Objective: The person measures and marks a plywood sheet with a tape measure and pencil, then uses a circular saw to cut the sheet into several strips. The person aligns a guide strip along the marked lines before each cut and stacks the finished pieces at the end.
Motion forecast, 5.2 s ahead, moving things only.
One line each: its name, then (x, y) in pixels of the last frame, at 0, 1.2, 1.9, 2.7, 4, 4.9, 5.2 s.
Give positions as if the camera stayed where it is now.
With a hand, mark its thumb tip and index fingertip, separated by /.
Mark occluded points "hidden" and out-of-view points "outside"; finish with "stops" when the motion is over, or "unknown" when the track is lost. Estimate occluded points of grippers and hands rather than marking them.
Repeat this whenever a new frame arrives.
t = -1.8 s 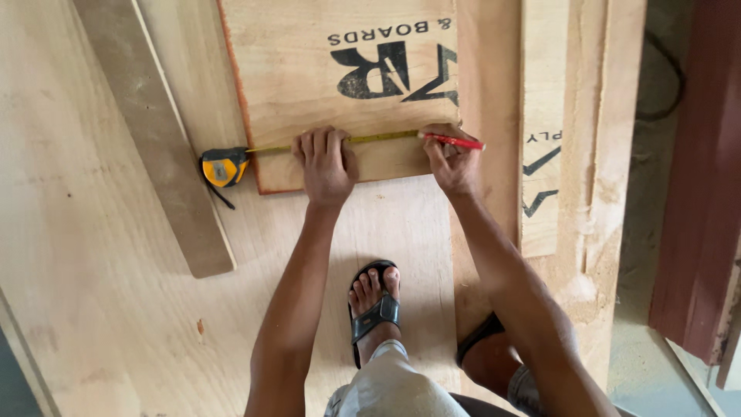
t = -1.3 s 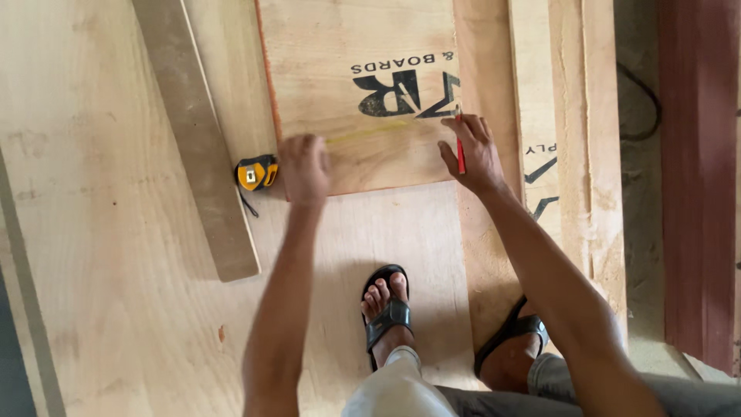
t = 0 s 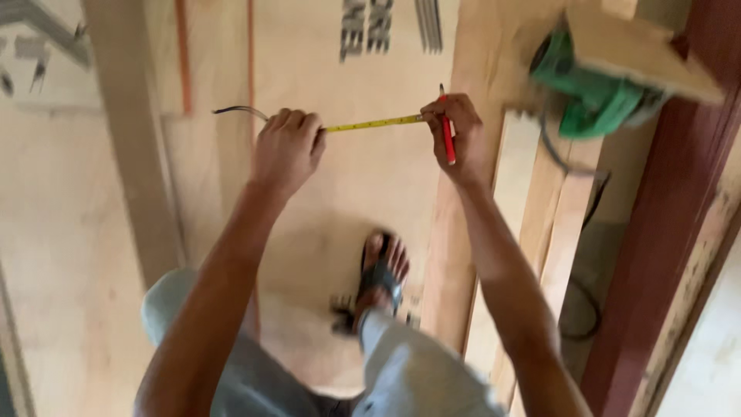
yellow and black tape measure: (303, 132) (244, 54) (252, 56) (247, 59) (244, 59) (241, 58) (249, 45)
red pencil: (447, 130) (483, 78) (460, 91) (459, 81) (460, 76) (464, 80) (464, 112)
left hand: (323, 136)/(315, 134) (316, 65)/(310, 53) (346, 65)/(348, 57) (342, 68)/(346, 61) (344, 62)/(346, 54) (345, 59)/(347, 50) (276, 45)/(271, 38)
right hand: (432, 118)/(431, 117) (479, 60)/(479, 51) (457, 78)/(452, 62) (441, 78)/(436, 66) (442, 73)/(439, 61) (445, 74)/(442, 72) (444, 109)/(435, 106)

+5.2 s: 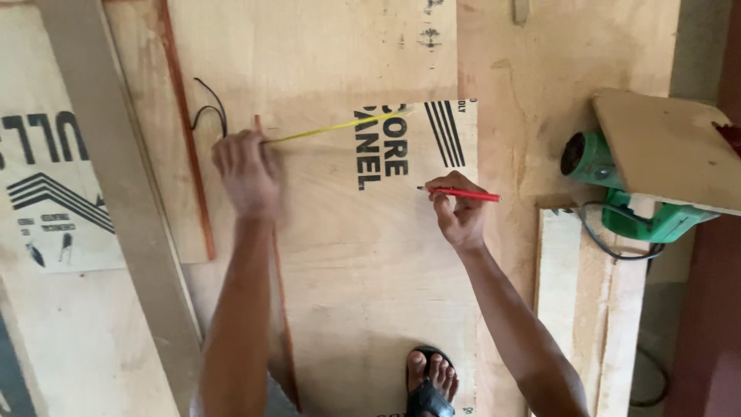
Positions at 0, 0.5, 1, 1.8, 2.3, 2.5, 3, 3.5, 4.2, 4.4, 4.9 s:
yellow and black tape measure: (241, 151) (361, 212) (509, 156) (516, 128) (489, 107) (508, 98) (505, 107) stops
red pencil: (461, 193) (389, 223) (543, 155) (546, 130) (509, 102) (469, 113) (459, 120) (458, 120) (456, 124) stops
left hand: (267, 145)/(261, 140) (323, 194)/(347, 194) (313, 152)/(329, 164) (389, 164)/(382, 137) (394, 168)/(391, 137) (396, 168)/(390, 136) (395, 171)/(388, 137) stops
right hand: (440, 190)/(431, 188) (359, 234)/(368, 185) (510, 154)/(521, 133) (516, 121)/(539, 104) (499, 91)/(507, 73) (463, 106)/(453, 89) (433, 125)/(440, 130) stops

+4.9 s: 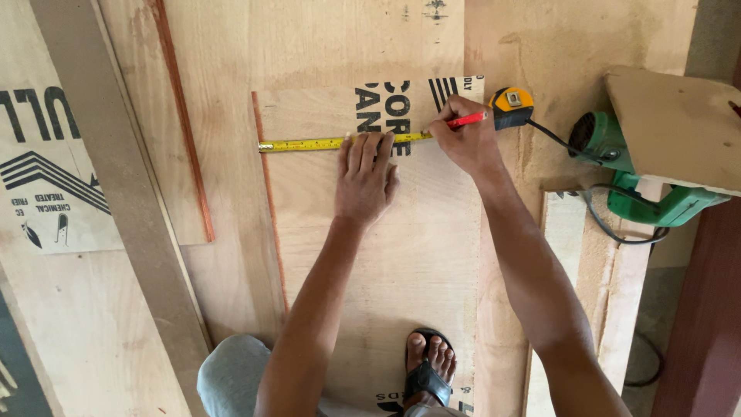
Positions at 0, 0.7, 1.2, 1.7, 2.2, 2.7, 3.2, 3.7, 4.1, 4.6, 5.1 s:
yellow and black tape measure: (512, 107) (510, 107) (504, 114) (518, 135) (477, 405) outside outside stops
red pencil: (462, 120) (455, 122) (511, 108) (545, 137) (515, 403) outside outside outside stops
printed plywood sheet with an orange edge: (379, 249) (379, 249) (379, 249) (379, 249) (379, 249) (379, 249) (371, 322) (386, 325) (397, 364) outside outside
long brown guide strip: (122, 189) (122, 189) (122, 189) (122, 189) (122, 189) (122, 189) (122, 189) (122, 189) (122, 189) (122, 189) (200, 294)
left hand: (395, 169)/(388, 135) (395, 168)/(388, 134) (393, 170)/(387, 137) (385, 182)/(379, 151) (329, 309)/(328, 288) outside (317, 416)/(298, 411) (344, 416)/(323, 411) (354, 414)/(333, 409) outside/(327, 413) (250, 411)/(211, 400)
right hand: (433, 120)/(443, 126) (433, 119)/(433, 125) (487, 88)/(480, 94) (503, 129)/(526, 98) (476, 328)/(498, 313) outside outside (447, 410)/(462, 399) (457, 409)/(471, 401) (448, 416)/(467, 412) outside

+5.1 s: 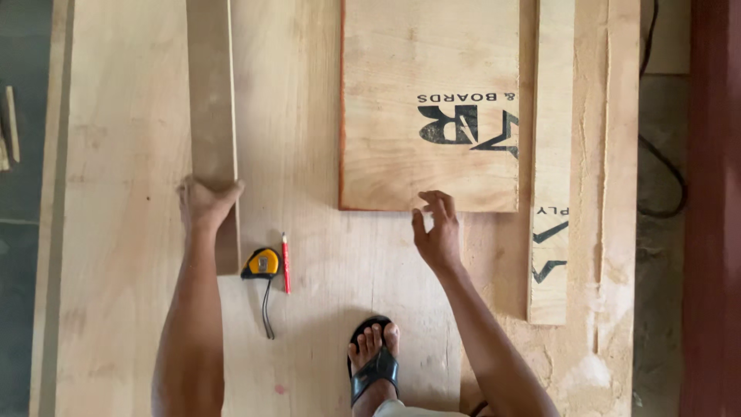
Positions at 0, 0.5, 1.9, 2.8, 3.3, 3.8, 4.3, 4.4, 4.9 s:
long brown guide strip: (212, 104) (330, 90) (407, 129) (404, 142) (405, 158) (400, 165) (398, 169) stops
left hand: (242, 189)/(199, 179) (376, 177)/(370, 188) (413, 191)/(413, 192) (413, 185)/(409, 185) (412, 197)/(406, 177) (411, 200)/(404, 180) (411, 201)/(403, 182) (412, 201)/(403, 182) (418, 139)/(413, 117)
right hand: (416, 213)/(420, 195) (403, 193)/(406, 210) (446, 215)/(451, 214) (449, 226)/(451, 216) (451, 229)/(449, 217) (450, 233)/(448, 223) (450, 233)/(448, 222) (449, 232)/(446, 223) (446, 236)/(448, 236)

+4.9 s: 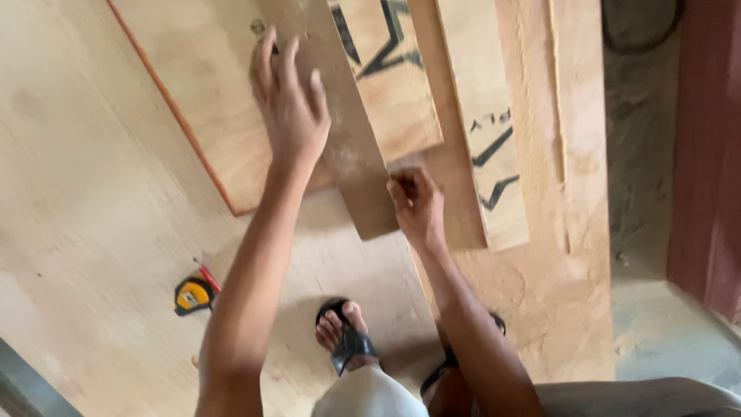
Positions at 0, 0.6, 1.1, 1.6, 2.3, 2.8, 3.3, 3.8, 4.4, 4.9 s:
long brown guide strip: (333, 93) outside outside outside outside outside outside outside outside outside
green circular saw with a wooden base plate: hidden hidden outside outside outside outside hidden outside (516, 134) (509, 130)
left hand: (314, 80)/(293, 49) outside outside outside outside outside outside outside outside outside
right hand: (393, 186)/(397, 183) (402, 177)/(409, 182) outside outside outside outside unknown

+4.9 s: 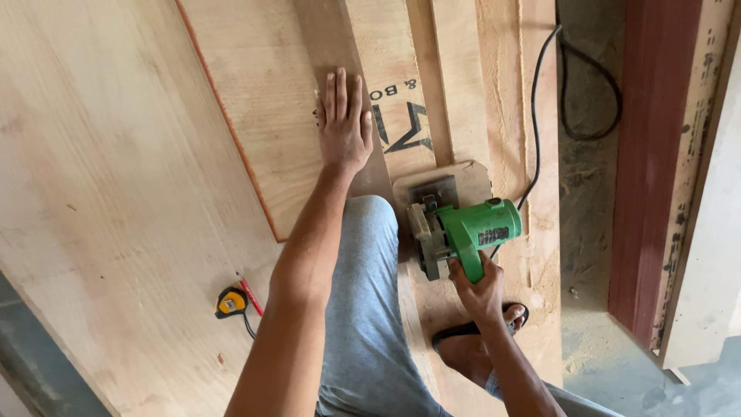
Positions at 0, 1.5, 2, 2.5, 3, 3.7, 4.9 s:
long brown guide strip: (337, 75) (324, 20) (319, 4) outside outside outside outside
green circular saw with a wooden base plate: (461, 226) (445, 132) (436, 79) (428, 22) (435, 33) outside outside
left hand: (366, 111)/(356, 76) (368, 108)/(355, 72) (367, 106)/(356, 68) (366, 101)/(355, 66) outside outside outside
right hand: (453, 259)/(457, 262) (437, 160)/(442, 170) (427, 103)/(432, 115) (415, 46)/(417, 49) (423, 59)/(427, 73) outside outside

